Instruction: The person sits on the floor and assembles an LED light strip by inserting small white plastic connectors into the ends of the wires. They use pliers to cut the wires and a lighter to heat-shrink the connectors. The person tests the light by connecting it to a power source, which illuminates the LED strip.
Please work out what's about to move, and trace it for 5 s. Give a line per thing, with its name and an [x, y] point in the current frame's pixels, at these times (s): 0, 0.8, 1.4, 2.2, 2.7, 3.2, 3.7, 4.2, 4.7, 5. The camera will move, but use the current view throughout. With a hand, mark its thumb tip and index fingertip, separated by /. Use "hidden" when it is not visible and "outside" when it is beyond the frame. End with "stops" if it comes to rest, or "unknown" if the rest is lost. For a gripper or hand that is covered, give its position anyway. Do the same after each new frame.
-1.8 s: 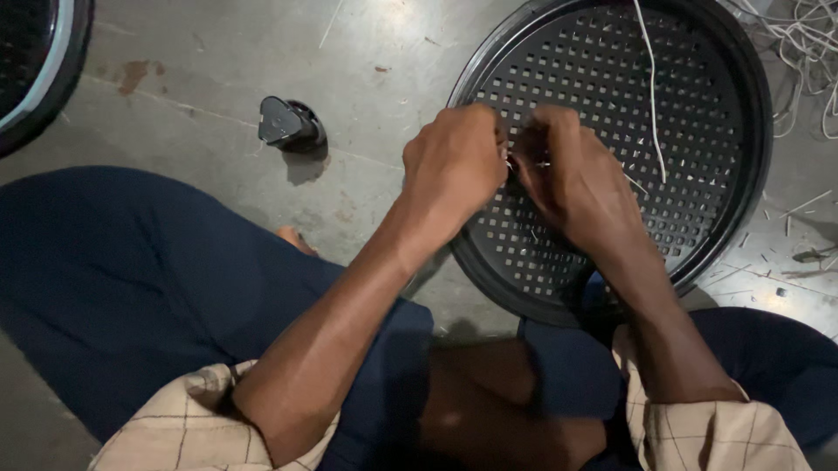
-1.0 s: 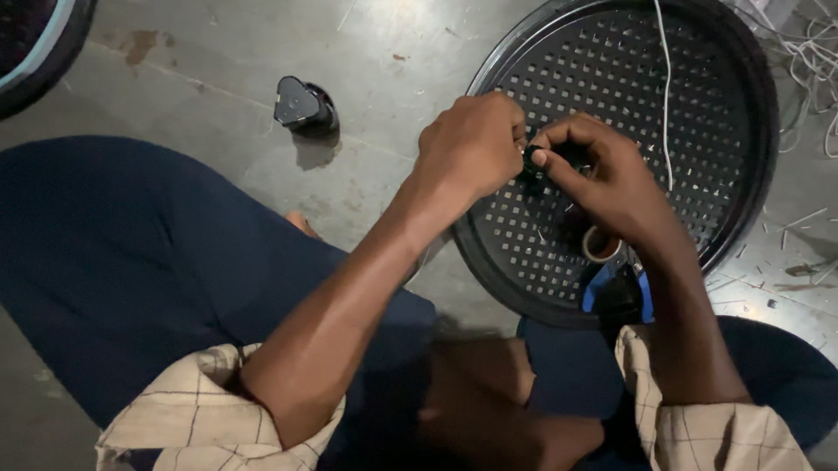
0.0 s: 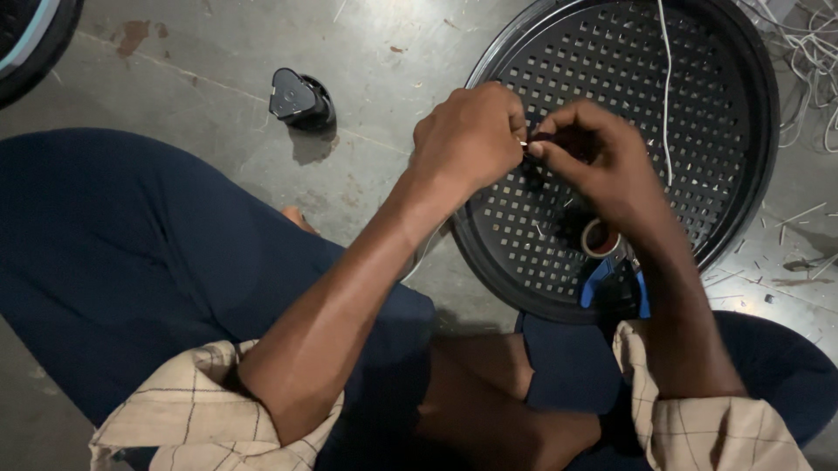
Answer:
spliced white wire: [525, 145] [525, 147] [526, 142] [533, 163] [525, 154] stops
left hand: [514, 141]/[514, 140] [518, 143]/[514, 140] [520, 141]/[507, 127] [514, 163]/[517, 139] [503, 155]/[508, 142] [510, 153]/[509, 145] [513, 151]/[516, 148] [518, 145]/[517, 135] [506, 143]/[506, 141] [515, 153]/[509, 140]
right hand: [537, 152]/[539, 141] [531, 150]/[538, 130] [527, 154]/[531, 138] [529, 167]/[525, 146] [530, 169]/[532, 145] [537, 147]/[541, 147] [535, 152]/[553, 122] [544, 146]/[558, 122] [543, 159]/[542, 140] [527, 165]/[535, 145]

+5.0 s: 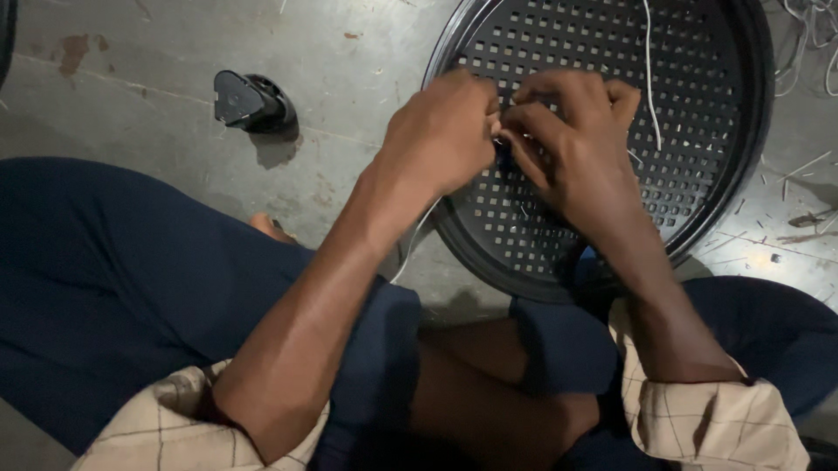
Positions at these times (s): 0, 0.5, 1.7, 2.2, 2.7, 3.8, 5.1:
left hand: [493, 134]/[486, 121] [486, 132]/[506, 103] [494, 130]/[493, 116] [491, 135]/[481, 132] [489, 134]/[482, 132] [487, 135]/[482, 130] [487, 116]/[481, 113]
right hand: [506, 145]/[511, 124] [511, 142]/[511, 140] [519, 127]/[527, 123] [509, 128]/[548, 67] [528, 121]/[535, 107] [510, 140]/[511, 126] [573, 218]/[585, 210]

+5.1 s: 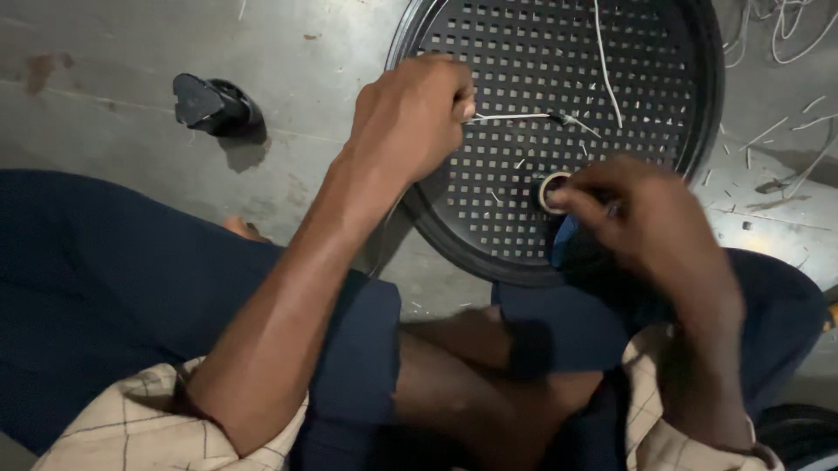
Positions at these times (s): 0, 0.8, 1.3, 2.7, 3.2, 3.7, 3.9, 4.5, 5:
spliced white wire: [479, 118] [548, 130] [548, 130] [548, 130] [548, 130] [548, 130] [548, 130] [474, 118] [481, 115]
roll of black electrical tape: [557, 194] [537, 163] [538, 151] [553, 111] [560, 113] [682, 278] [590, 171] [660, 91] [664, 113]
left hand: [464, 106]/[458, 103] [522, 155]/[522, 140] [520, 138]/[500, 129] [574, 138]/[559, 120] [579, 149]/[569, 126] [671, 320]/[674, 298] [618, 202]/[580, 167] [445, 131]/[449, 98] [439, 125]/[472, 87]
right hand: [556, 205]/[569, 196] [532, 196]/[537, 170] [552, 185]/[557, 161] [637, 128]/[622, 130] [615, 95]/[636, 97] outside/[837, 32] [753, 97]/[780, 84] [649, 93]/[719, 59] [507, 137]/[536, 91]

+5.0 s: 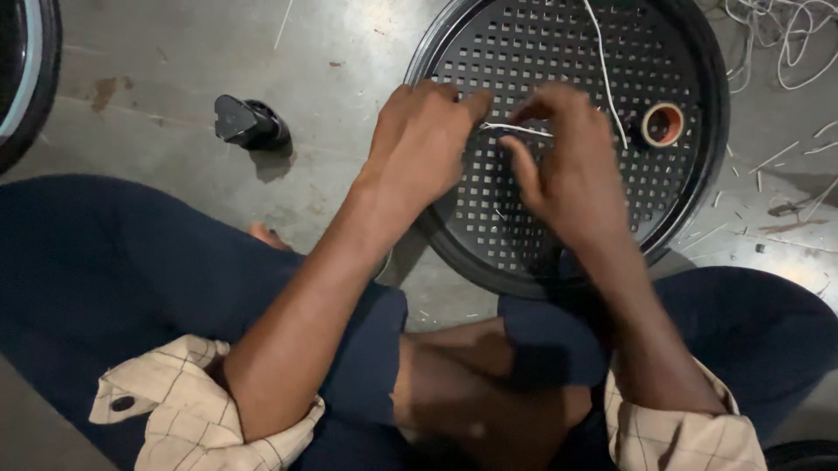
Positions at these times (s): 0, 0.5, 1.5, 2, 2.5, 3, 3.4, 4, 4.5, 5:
spliced white wire: [490, 127] [480, 131] [475, 138] [463, 136] stops
left hand: [450, 137]/[480, 102] [466, 130]/[459, 124] [465, 141]/[467, 133] [462, 135]/[459, 132] [470, 137]/[463, 128] [476, 144]/[463, 135] [477, 141]/[464, 134] [467, 137]/[448, 130] [461, 132]/[449, 127] [458, 140]/[455, 124]
right hand: [513, 147]/[538, 104] [488, 141]/[504, 101] [495, 137]/[523, 88] [480, 146]/[483, 128] [477, 147]/[483, 128] [481, 148]/[488, 128] [478, 141]/[486, 117] [485, 140]/[491, 96] [490, 142]/[486, 127] [479, 142]/[489, 124]

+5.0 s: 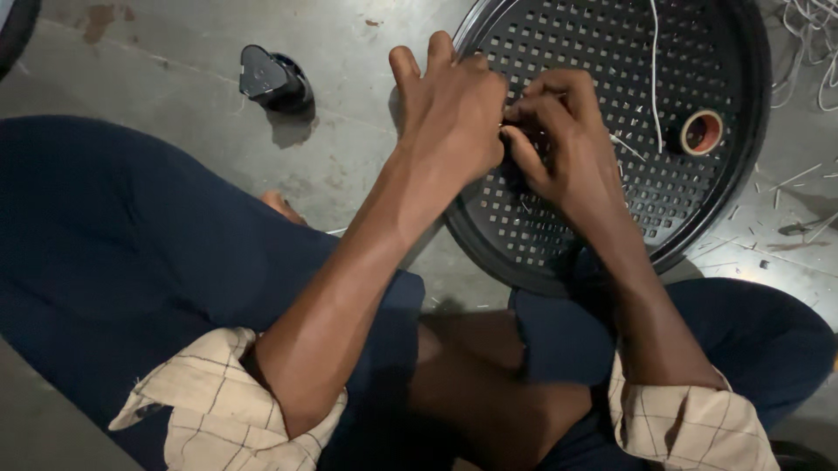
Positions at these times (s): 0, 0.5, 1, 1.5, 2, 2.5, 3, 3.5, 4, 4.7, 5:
spliced white wire: [504, 128] [514, 136] [513, 131] [514, 129] [513, 126] [512, 126] [515, 134] [511, 135] [521, 144] [511, 134] [517, 131]
left hand: [485, 131]/[484, 114] [499, 137]/[524, 103] [499, 132]/[497, 123] [504, 123]/[498, 126] [500, 125]/[503, 114] [491, 127]/[490, 129] [503, 132]/[507, 121] [497, 135]/[489, 131] [498, 143]/[500, 127] [495, 136]/[496, 131] [489, 129]/[497, 127]
right hand: [509, 135]/[522, 118] [506, 159]/[518, 121] [526, 133]/[535, 118] [527, 130]/[533, 114] [526, 120]/[533, 107] [532, 127]/[542, 77] [528, 124]/[517, 111] [516, 138]/[514, 120] [515, 150]/[520, 138] [526, 143]/[529, 121] [550, 117]/[546, 112]

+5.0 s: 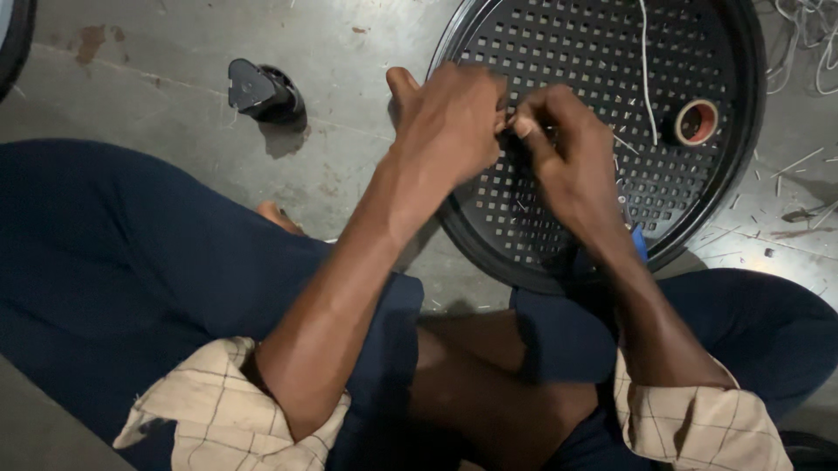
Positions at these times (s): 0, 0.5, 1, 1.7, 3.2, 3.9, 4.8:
spliced white wire: [507, 128] [494, 138] [502, 133] [498, 135] [491, 136] [497, 130] [451, 128]
left hand: [479, 128]/[487, 125] [475, 131]/[476, 133] [491, 138]/[487, 129] [484, 128]/[473, 136] [477, 136]/[471, 127] [462, 124]/[475, 113] [403, 118]/[394, 66]
right hand: [539, 113]/[535, 108] [500, 151]/[511, 115] [509, 132]/[514, 124] [508, 133]/[511, 117] [501, 131]/[502, 124] [529, 125]/[526, 110] [477, 146]/[476, 123]

